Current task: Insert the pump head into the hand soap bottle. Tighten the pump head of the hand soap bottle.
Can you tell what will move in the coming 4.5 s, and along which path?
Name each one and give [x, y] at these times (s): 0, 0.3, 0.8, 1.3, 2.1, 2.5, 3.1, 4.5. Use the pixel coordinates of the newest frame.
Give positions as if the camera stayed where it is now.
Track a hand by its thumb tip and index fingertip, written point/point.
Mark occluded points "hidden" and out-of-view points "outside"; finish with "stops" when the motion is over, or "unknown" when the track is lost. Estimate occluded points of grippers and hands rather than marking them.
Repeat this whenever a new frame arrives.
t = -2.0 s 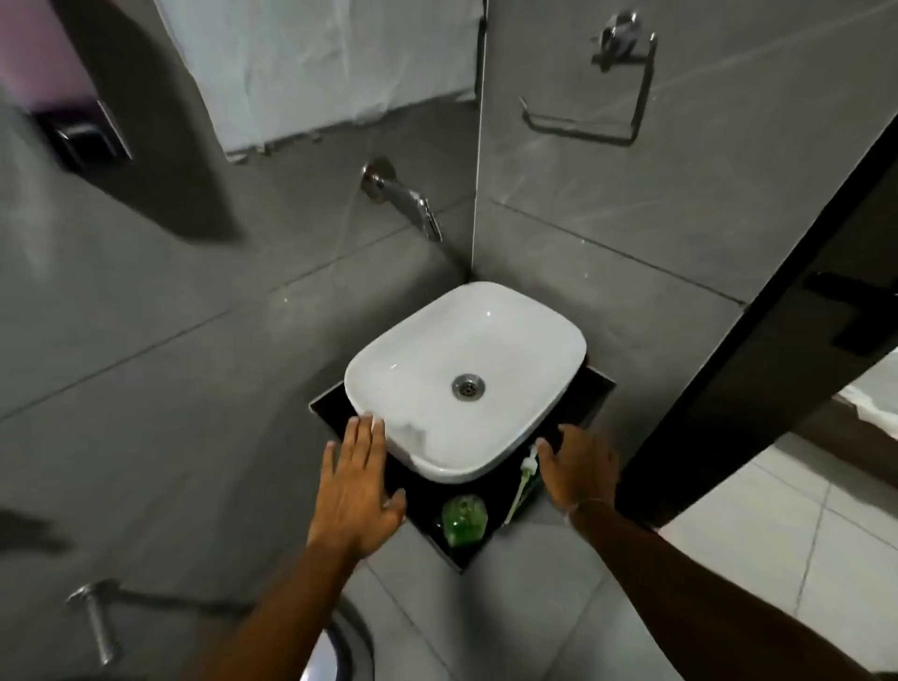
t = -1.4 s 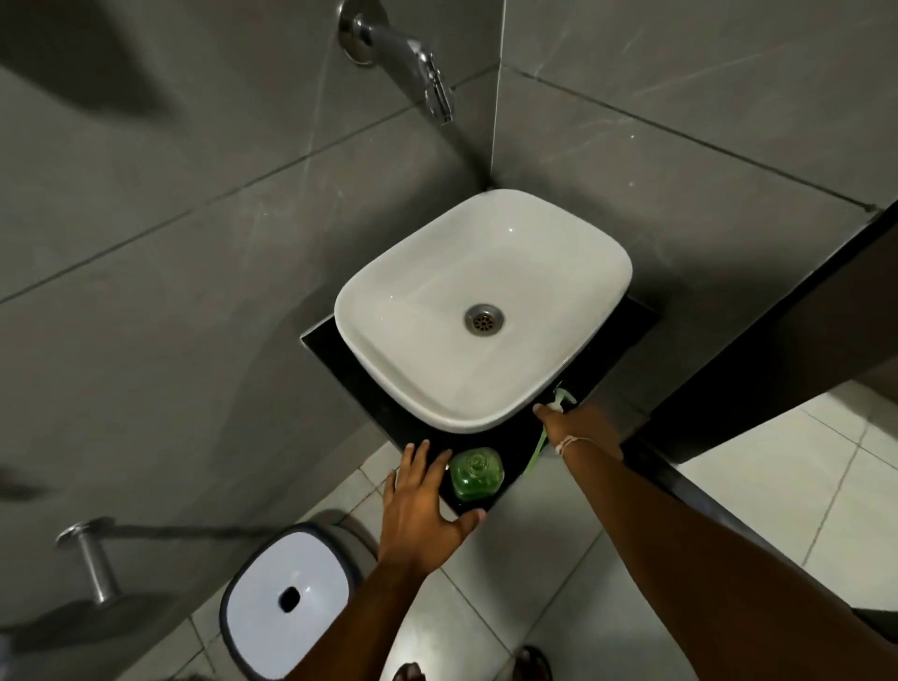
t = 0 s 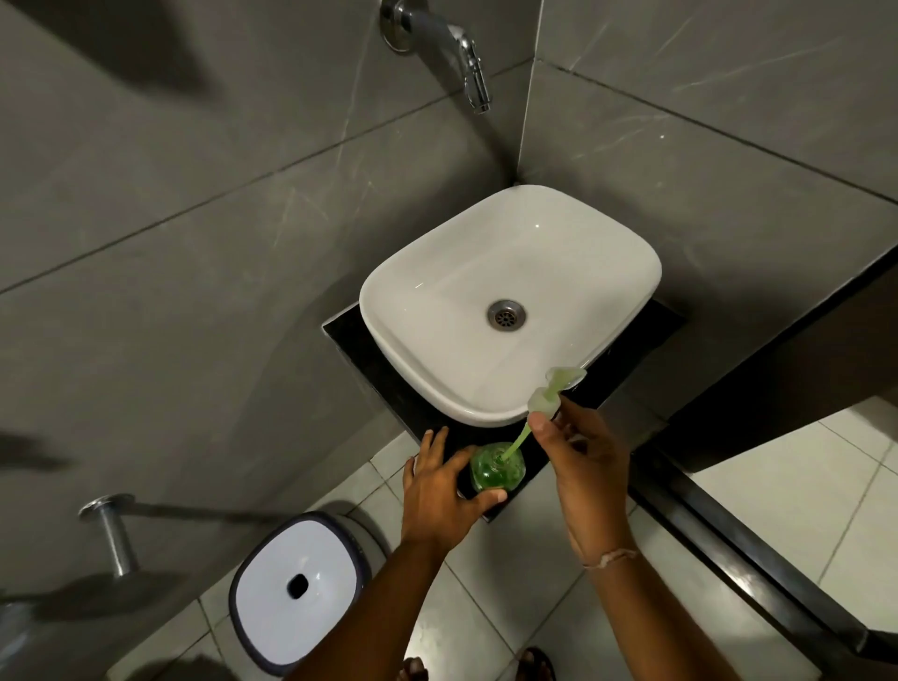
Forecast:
white pump head with tube: [547, 399] [529, 411] [503, 448] [504, 450] [504, 451] [503, 453] [504, 457] [497, 454]
right hand: [531, 420]/[538, 404] [512, 430]/[521, 413] [501, 483]/[517, 447] [480, 464]/[513, 466] [485, 473]/[499, 434] [473, 474]/[502, 444] [485, 475]/[485, 441] [489, 469]/[500, 445]

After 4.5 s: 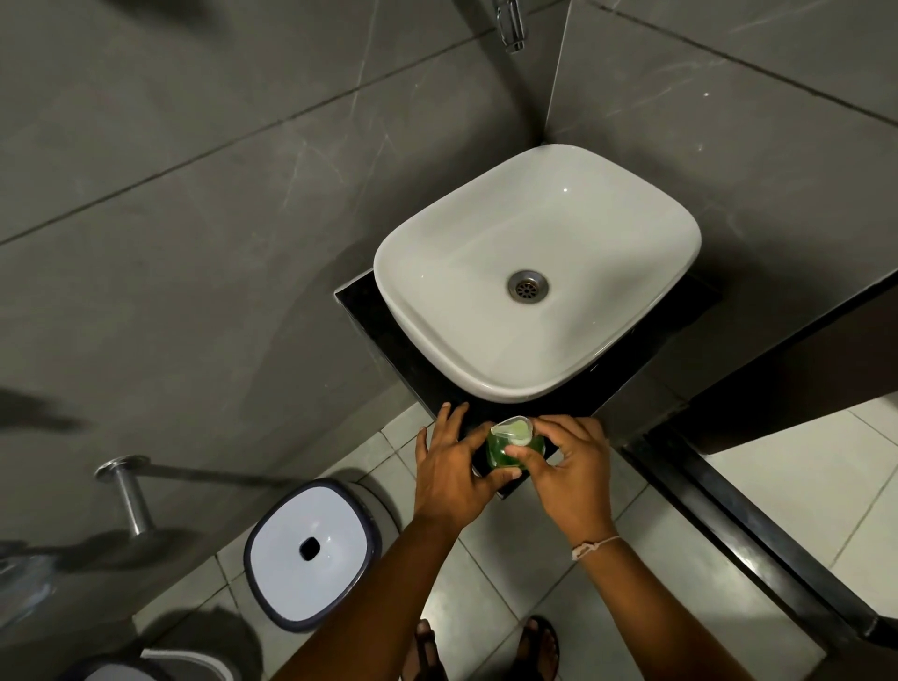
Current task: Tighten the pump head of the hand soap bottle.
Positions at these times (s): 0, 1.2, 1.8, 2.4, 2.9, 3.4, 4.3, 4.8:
right hand: [508, 446]/[520, 422] [498, 449]/[538, 446] [496, 447]/[532, 441] [515, 448]/[513, 417] [501, 456]/[524, 427] [524, 444]/[520, 416] [511, 449]/[510, 407] [508, 447]/[516, 416]

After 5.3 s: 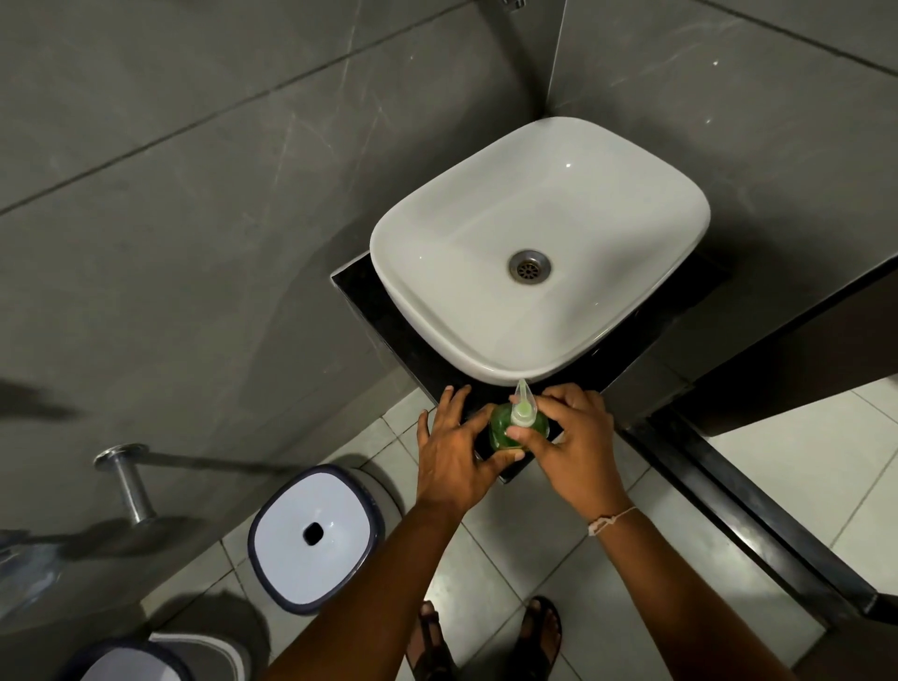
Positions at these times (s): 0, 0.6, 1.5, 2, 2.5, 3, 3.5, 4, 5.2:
right hand: [508, 430]/[517, 399] [509, 426]/[521, 398] [515, 432]/[519, 396] [513, 427]/[522, 399] [513, 428]/[523, 404] [549, 424]/[530, 373] [526, 418]/[541, 391] [561, 405]/[550, 379] [516, 417]/[520, 384]

